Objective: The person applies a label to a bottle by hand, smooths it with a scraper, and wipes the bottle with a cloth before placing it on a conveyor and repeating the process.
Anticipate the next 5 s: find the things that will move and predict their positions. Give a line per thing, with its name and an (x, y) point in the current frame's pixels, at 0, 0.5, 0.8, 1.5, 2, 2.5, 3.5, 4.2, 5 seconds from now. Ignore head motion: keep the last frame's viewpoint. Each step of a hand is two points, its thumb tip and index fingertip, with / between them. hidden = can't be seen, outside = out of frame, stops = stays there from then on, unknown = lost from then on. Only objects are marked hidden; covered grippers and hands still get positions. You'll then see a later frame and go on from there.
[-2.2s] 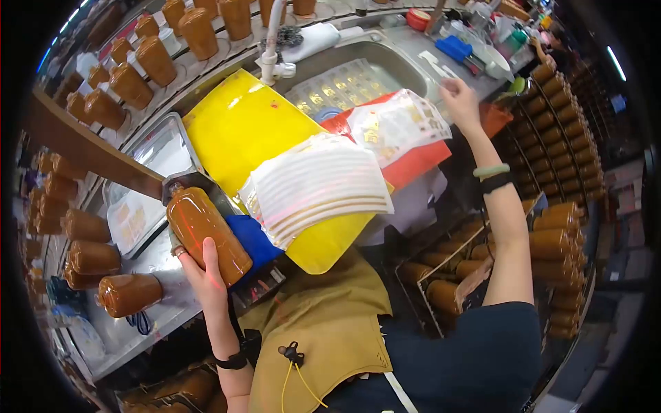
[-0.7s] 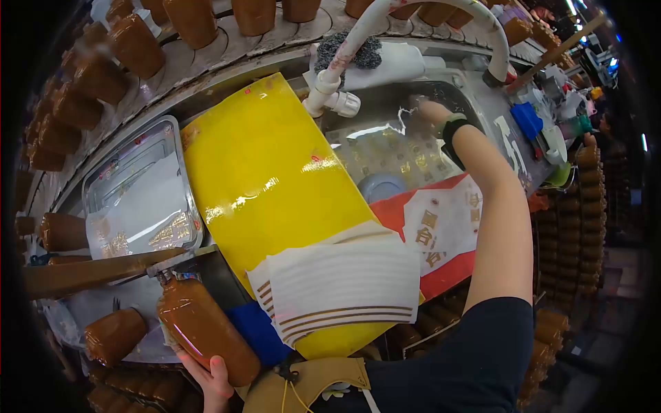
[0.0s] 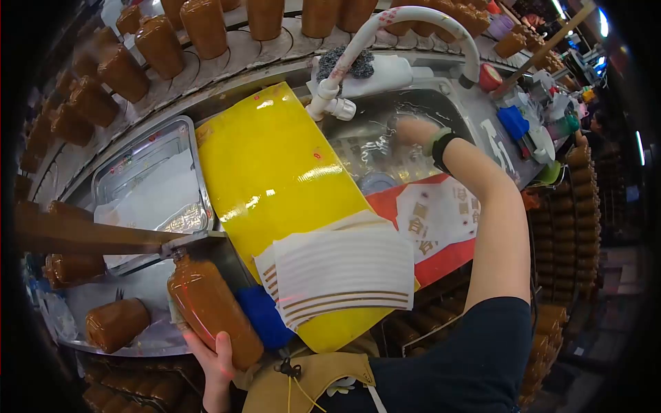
brown glazed bottle: (214, 311) (214, 308) (215, 315) (209, 322) (207, 322) (210, 326) stops
sheet of gold band decals: (380, 150) (393, 151) (421, 158) (285, 210) (242, 224) (249, 263) stops
thin gold strip decal: hidden hidden hidden hidden hidden (302, 282) (312, 313) (247, 363) (248, 361)
left hand: (214, 334)/(184, 306) (218, 324)/(194, 298) (220, 326)/(188, 295) (223, 332)/(204, 308) (222, 331)/(196, 303) (256, 361)/(178, 317) (247, 356)/(191, 333) (228, 364)/(197, 331) (230, 367)/(194, 335)
right hand: (399, 142)/(395, 136) (419, 118)/(419, 119) (449, 111)/(450, 110) (242, 130)/(245, 130) (270, 193)/(265, 174) (324, 286)/(333, 277) (326, 313)/(325, 308) (266, 362)/(272, 359) (266, 355)/(272, 351)

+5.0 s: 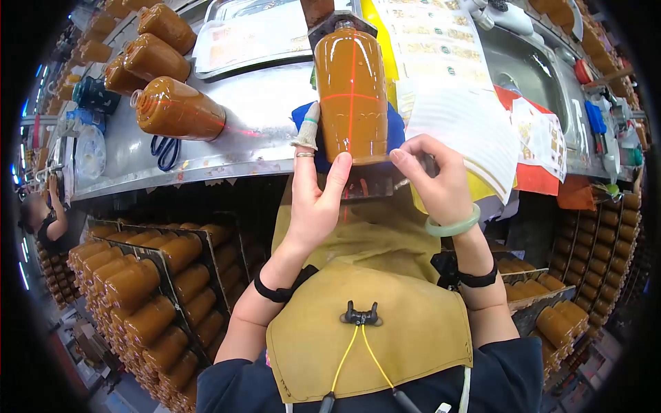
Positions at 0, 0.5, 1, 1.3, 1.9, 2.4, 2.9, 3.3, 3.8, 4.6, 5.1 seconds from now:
left hand: (347, 155)/(317, 108) (345, 158)/(335, 168) (345, 160)/(344, 153) (338, 156)/(331, 163) (356, 157)/(359, 152) (358, 162)/(355, 153) (359, 158)/(362, 152) (347, 157)/(347, 150) (353, 157)/(349, 146) (340, 158)/(326, 139) (345, 154)/(341, 152)
right hand: (395, 157)/(398, 161) (395, 156)/(398, 160) (397, 156)/(402, 157) (401, 164)/(406, 164) (394, 155)/(399, 158) (394, 154)/(398, 156) (394, 155)/(398, 157) (394, 155)/(399, 158) (396, 155)/(401, 156) (384, 157)/(391, 156) (382, 156)/(391, 156)

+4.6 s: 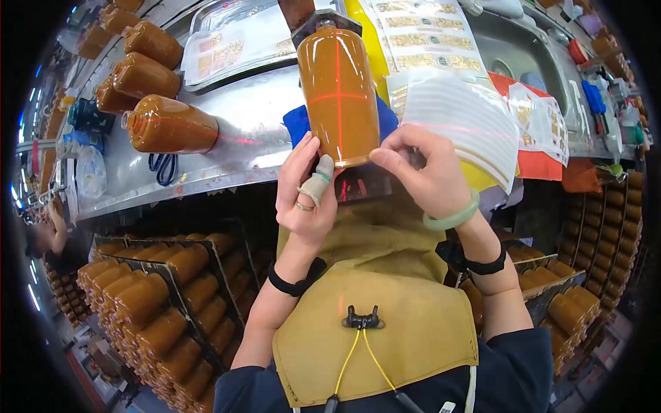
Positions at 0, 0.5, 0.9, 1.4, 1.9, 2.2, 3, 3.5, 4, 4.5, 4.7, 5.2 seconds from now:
clear label with gold characters and red logo: hidden hidden hidden hidden hidden hidden hidden (519, 92) (461, 28) (339, 75) (340, 71) (337, 76)
dark flat scraper: (414, 158) (415, 157) (424, 147) hidden hidden hidden hidden hidden hidden hidden (401, 32) (383, 42)
left hand: (333, 160)/(316, 143) (337, 157)/(331, 156) (338, 157)/(336, 148) (331, 162)/(318, 146) (334, 163)/(316, 146) (338, 160)/(323, 144) (348, 164)/(360, 147) (372, 160)/(321, 92) (360, 159)/(306, 94) (339, 108)/(298, 71) (345, 92)/(321, 59) (346, 92)/(320, 65)
right hand: (377, 157)/(385, 155) (374, 157)/(385, 155) (389, 143)/(397, 138) (362, 156)/(382, 147) (364, 154)/(380, 150) (363, 159)/(380, 151) (468, 125)/(470, 121) (518, 82)/(523, 84) (473, 25)/(475, 23) (350, 61)/(356, 53) (353, 35)/(363, 25) (335, 46)/(349, 34)

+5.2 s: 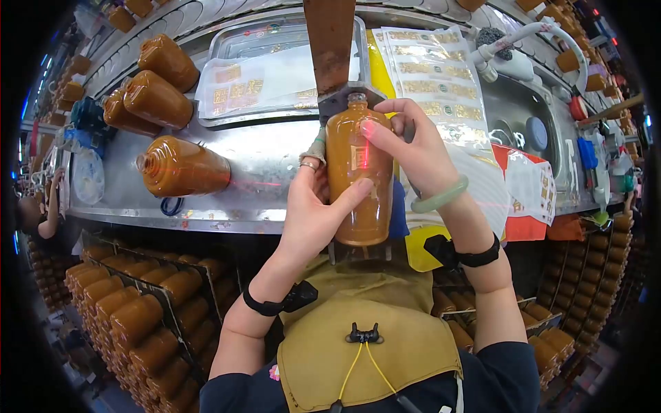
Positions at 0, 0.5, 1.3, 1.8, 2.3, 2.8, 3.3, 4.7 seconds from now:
clear label with gold characters and red logo: (362, 159) (363, 163) (364, 162) (365, 161) (364, 162) (363, 162) (362, 161) (397, 141)
dark flat scraper: (409, 130) (411, 167) (412, 166) (412, 165) (411, 163) (412, 142) (402, 128) (452, 183)
left hand: (371, 183)/(346, 141) (349, 150)/(335, 122) (350, 154)/(331, 121) (349, 156)/(330, 123) (351, 147)/(330, 117) (364, 156)/(335, 117) (362, 155)/(331, 115) (315, 153)/(335, 124)
right hand: (365, 130)/(377, 111) (372, 162)/(386, 119) (372, 163)/(386, 118) (373, 161)/(385, 120) (372, 156)/(384, 120) (371, 135)/(382, 116) (357, 126)/(369, 113) (434, 140)/(421, 145)

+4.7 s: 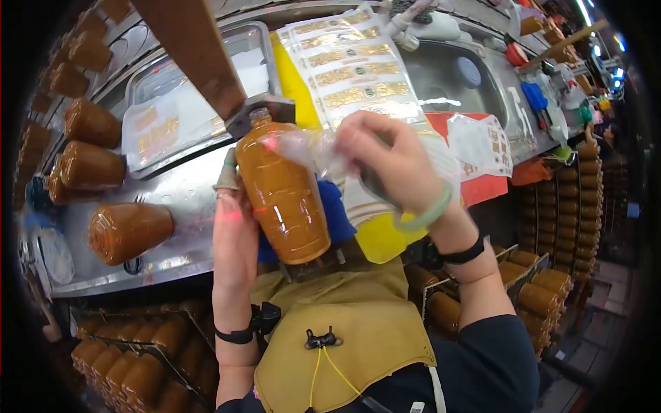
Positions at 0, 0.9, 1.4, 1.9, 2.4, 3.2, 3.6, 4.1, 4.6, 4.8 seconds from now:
clear label with gold characters and red logo: (305, 150) (397, 34) (277, 181) stops
dark flat scraper: (376, 178) hidden hidden hidden (311, 130) (327, 167) (329, 166) (330, 165) (324, 166) (304, 99)
left hand: (221, 192)/(244, 148) (239, 184)/(248, 149) (255, 185)/(238, 146) (281, 217)/(237, 154) (289, 203)/(240, 147) (260, 174)/(236, 138) (255, 173)/(233, 138) (261, 176)/(235, 139) (268, 177)/(235, 138) unknown
right hand: (344, 138)/(333, 145) (414, 23)/(410, 27) (293, 232)/(281, 214) (265, 149)/(278, 123) (260, 144)/(273, 125) (283, 175)/(290, 124) (286, 174)/(292, 125) (286, 174)/(292, 125) (304, 147)/(302, 112) (310, 104)/(295, 74)

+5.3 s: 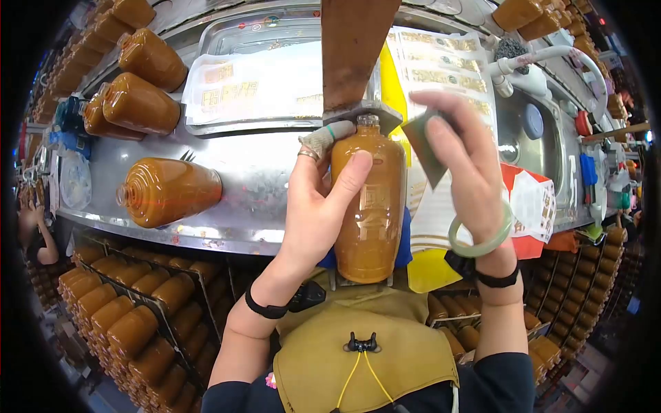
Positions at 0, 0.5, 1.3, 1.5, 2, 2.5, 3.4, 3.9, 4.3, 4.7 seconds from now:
dark flat scraper: (428, 147) (418, 154) (386, 149) (389, 188) (440, 208) (433, 219) (426, 231) (433, 196) stops
left hand: (367, 158)/(350, 127) (365, 157)/(351, 126) (317, 148)/(345, 128) (327, 165)/(337, 139) (357, 213)/(336, 151) (371, 239)/(328, 157) (361, 234)/(357, 207) (369, 188)/(334, 135) (374, 197)/(337, 137) (369, 201)/(337, 140)
right hand: (429, 126)/(414, 100) (385, 161)/(392, 140) (418, 148)/(390, 120) (415, 180)/(395, 160) (405, 208)/(409, 165) (401, 215)/(406, 171) (402, 232)/(396, 219) (399, 191)/(408, 174) (385, 190)/(403, 178) (387, 198)/(407, 179)

